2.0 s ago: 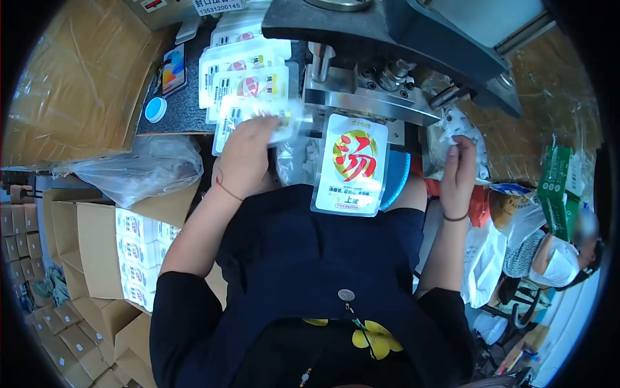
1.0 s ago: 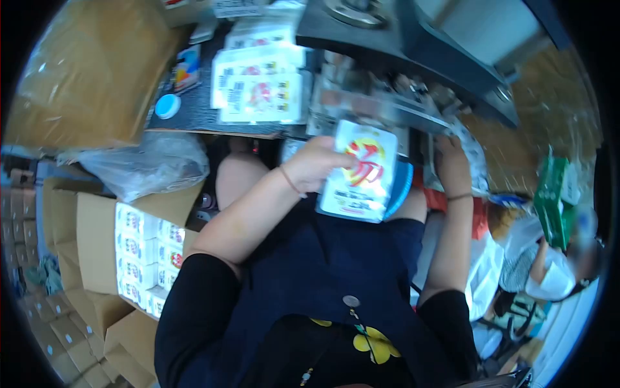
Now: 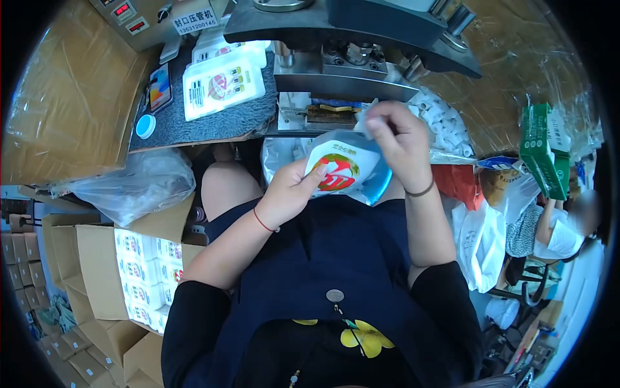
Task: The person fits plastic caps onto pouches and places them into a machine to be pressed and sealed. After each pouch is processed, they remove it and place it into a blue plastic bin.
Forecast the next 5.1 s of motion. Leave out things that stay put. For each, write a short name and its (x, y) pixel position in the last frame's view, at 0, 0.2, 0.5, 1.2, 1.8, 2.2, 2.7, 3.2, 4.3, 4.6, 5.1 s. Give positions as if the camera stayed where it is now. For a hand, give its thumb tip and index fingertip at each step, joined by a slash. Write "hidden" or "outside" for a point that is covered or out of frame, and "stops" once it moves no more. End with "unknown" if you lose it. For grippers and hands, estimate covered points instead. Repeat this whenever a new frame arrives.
white printed pouch: (339, 168) (341, 180) (355, 194) (331, 155) (336, 153) hidden hidden hidden hidden hidden hidden
white printed pouch: (224, 85) (224, 85) (224, 85) (224, 85) (300, 152) (348, 188) (331, 154) (331, 155) hidden hidden hidden
white printed pouch: hidden hidden hidden hidden (224, 94) (224, 94) (224, 94) (235, 129) (340, 178) (331, 158) (331, 158)
white printed pouch: hidden hidden hidden hidden hidden hidden hidden (226, 93) (226, 93) (226, 93) (278, 145)
white plastic spout cap: (363, 122) (356, 132) (372, 150) hidden hidden hidden hidden hidden hidden hidden hidden
white plastic spout cap: hidden hidden hidden hidden (354, 135) (363, 149) hidden hidden hidden hidden hidden
white plastic spout cap: hidden hidden hidden hidden hidden hidden hidden (422, 119) (349, 123) hidden hidden
left hand: (331, 169)/(334, 173) (338, 183)/(334, 188) (351, 192)/(358, 197) (310, 134)/(307, 122) (290, 157)/(287, 155) (336, 179)/(342, 180) (323, 144)/(329, 136) (245, 135)/(241, 119) (341, 179)/(350, 169) (305, 129)/(302, 116) (268, 151)/(270, 144)
right hand: (368, 121)/(371, 116) (365, 130)/(364, 130) (375, 144)/(376, 149) (412, 119)/(413, 107) (356, 145)/(354, 137) (368, 147)/(363, 143) (413, 125)/(412, 111) (419, 127)/(421, 115) (416, 119)/(414, 103) (417, 124)/(414, 109) (365, 145)/(365, 140)

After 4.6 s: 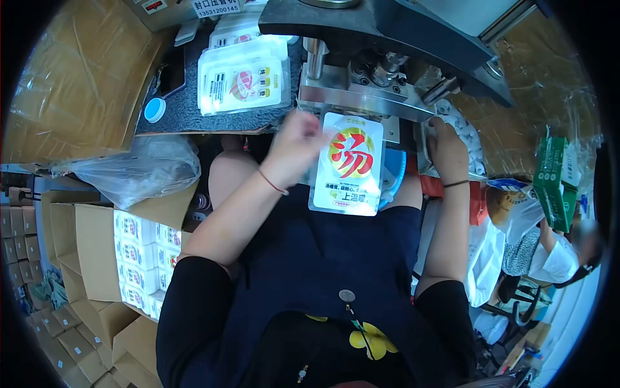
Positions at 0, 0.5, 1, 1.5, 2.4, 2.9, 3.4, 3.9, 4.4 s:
white printed pouch: (244, 83) (294, 144) (369, 201) (348, 161) hidden hidden hidden hidden hidden
white printed pouch: hidden (240, 83) (240, 83) (240, 83) (366, 203) (349, 166) (347, 159) hidden hidden
white printed pouch: hidden hidden hidden hidden (243, 79) (243, 79) (242, 93) (355, 178) (363, 193)
white plastic spout cap: hidden hidden hidden hidden (389, 160) (360, 112) hidden hidden hidden
white plastic spout cap: hidden hidden hidden hidden hidden hidden (447, 128) (383, 152) (379, 145)
left hand: (325, 131)/(322, 117) (284, 150)/(286, 143) (364, 201)/(370, 199) (290, 95)/(271, 82) (359, 194)/(368, 199) (348, 166)/(355, 155) (267, 119)/(266, 88) (342, 181)/(336, 178) (358, 197)/(367, 186)
right hand: (435, 137)/(434, 121) (386, 156)/(385, 150) (396, 147)/(393, 142) (436, 143)/(437, 132) (395, 159)/(394, 158) (438, 133)/(437, 119) (448, 134)/(450, 119) (387, 149)/(387, 139) (439, 130)/(437, 114)

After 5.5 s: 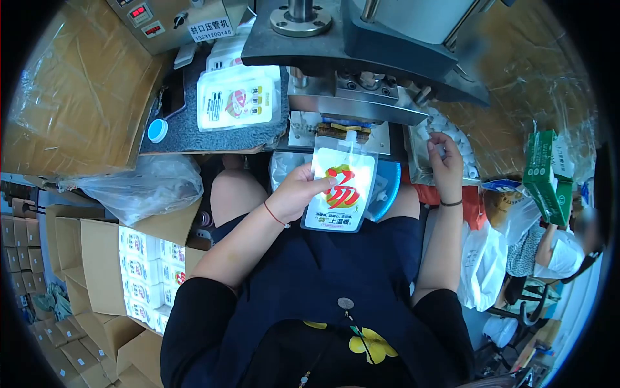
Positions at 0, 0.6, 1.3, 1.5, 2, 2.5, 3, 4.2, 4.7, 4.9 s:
white printed pouch: (238, 102) (238, 102) (238, 102) (238, 102) (238, 102) (238, 102) (253, 138) (343, 178) (343, 178) hidden
white printed pouch: hidden hidden hidden hidden hidden hidden (241, 113) (241, 113) (311, 176) (344, 204)
white plastic spout cap: hidden hidden hidden hidden hidden hidden hidden hidden (375, 160) (355, 157)
left hand: (335, 181)/(343, 170) (302, 160)/(297, 153) (163, 191)/(159, 196) (175, 199)/(173, 199) (142, 201)/(139, 196) (317, 216)/(324, 196) (248, 156)/(251, 140) (297, 133)/(284, 124) (310, 180)/(305, 181) (343, 200)/(334, 208)
right hand: (431, 144)/(432, 134) (430, 144)/(433, 137) (438, 144)/(440, 142) (436, 141)/(437, 141) (437, 136)/(450, 131) (439, 160)/(441, 142) (449, 177)/(447, 174) (427, 140)/(429, 131) (370, 171)/(373, 164) (360, 164)/(363, 153)

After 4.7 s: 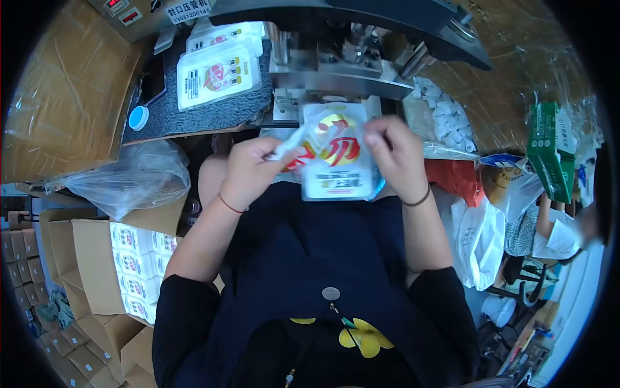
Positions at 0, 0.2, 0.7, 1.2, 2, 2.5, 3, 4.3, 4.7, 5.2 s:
white printed pouch: (298, 150) (335, 179) (330, 148) (331, 147) hidden hidden hidden hidden hidden hidden
white printed pouch: (218, 78) (218, 78) (218, 78) (237, 116) (353, 186) (334, 148) (331, 149) hidden hidden hidden
white printed pouch: hidden hidden hidden (226, 89) (226, 89) (226, 89) (232, 114) (330, 150) (330, 150) hidden
white printed pouch: hidden hidden hidden hidden hidden hidden (214, 73) (209, 71) (221, 158) (227, 201)
white plastic spout cap: (367, 129) (345, 125) hidden hidden hidden hidden hidden hidden hidden hidden
white plastic spout cap: hidden hidden hidden (439, 116) (369, 134) (337, 94) hidden hidden hidden hidden
left hand: (297, 154)/(292, 156) (334, 174)/(325, 184) (329, 141)/(338, 133) (245, 131)/(246, 106) (349, 182)/(347, 190) (328, 152)/(338, 144) (237, 129)/(239, 111) (227, 73)/(210, 54) (230, 165)/(230, 154) (236, 215)/(236, 209)
right hand: (362, 141)/(365, 133) (350, 133)/(354, 120) (427, 124)/(432, 112) (438, 120)/(442, 113) (376, 133)/(375, 130) (428, 124)/(424, 108) (436, 120)/(441, 113) (420, 119)/(426, 106) (423, 115)/(438, 110) (411, 110)/(419, 108)

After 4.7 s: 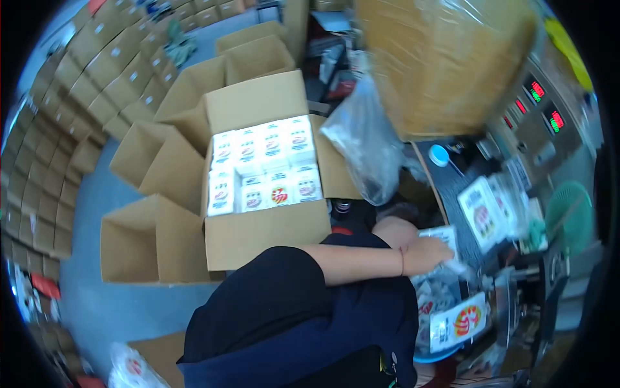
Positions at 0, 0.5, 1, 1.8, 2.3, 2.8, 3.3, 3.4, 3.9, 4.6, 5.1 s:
white printed pouch: (438, 250) (397, 257) (420, 332) (458, 321) (456, 322) hidden hidden hidden hidden hidden hidden
white printed pouch: (482, 214) (482, 214) (482, 214) (482, 214) (475, 229) (451, 327) (464, 322) (462, 323) (465, 322) hidden hidden
white printed pouch: hidden hidden hidden hidden hidden (483, 236) (483, 236) (483, 236) (469, 272) (448, 348) (460, 322)
white plastic spout cap: hidden hidden hidden hidden (487, 368) (490, 325) hidden hidden hidden hidden hidden
left hand: (439, 262)/(446, 259) (390, 270)/(395, 269) (414, 326)/(414, 317) (462, 322)/(467, 322) (468, 254)/(484, 246) (455, 326)/(452, 324) (469, 319)/(472, 320) (468, 318)/(470, 317) (470, 265)/(468, 269) (450, 346)/(443, 349) (466, 323)/(469, 322)
right hand: (480, 362)/(485, 369) (487, 353)/(488, 357) (474, 341)/(477, 336) (480, 361)/(488, 360) (488, 368)/(493, 368) (489, 329)/(490, 327) (479, 361)/(488, 354) (476, 362)/(484, 356) (480, 355)/(484, 351) (485, 343)/(487, 342) (484, 358)/(492, 352)

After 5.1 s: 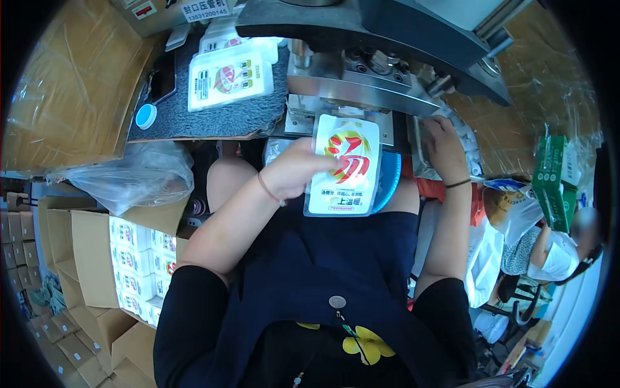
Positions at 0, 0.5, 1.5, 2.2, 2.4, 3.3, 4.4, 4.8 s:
white printed pouch: (230, 79) (241, 103) (345, 163) (354, 171) hidden hidden hidden hidden
white printed pouch: hidden hidden (232, 87) (305, 168) (339, 196) (342, 164) hidden hidden
white printed pouch: hidden hidden hidden (233, 81) (233, 81) (228, 82) (366, 212) (344, 168)
white plastic spout cap: hidden hidden hidden (388, 153) (359, 144) hidden hidden hidden
white plastic spout cap: hidden hidden hidden hidden hidden (433, 138) (397, 165) (351, 113)
left hand: (344, 166)/(352, 152) (254, 127)/(259, 100) (339, 157)/(346, 148) (305, 170)/(303, 168) (338, 192)/(332, 194) (251, 107)/(243, 78) (364, 204)/(365, 208) (343, 171)/(352, 160)
right hand: (429, 136)/(427, 122) (440, 134)/(444, 129) (437, 141)/(443, 129) (383, 156)/(384, 143) (366, 151)/(367, 143) (429, 141)/(433, 131) (398, 158)/(402, 160) (432, 143)/(433, 129)

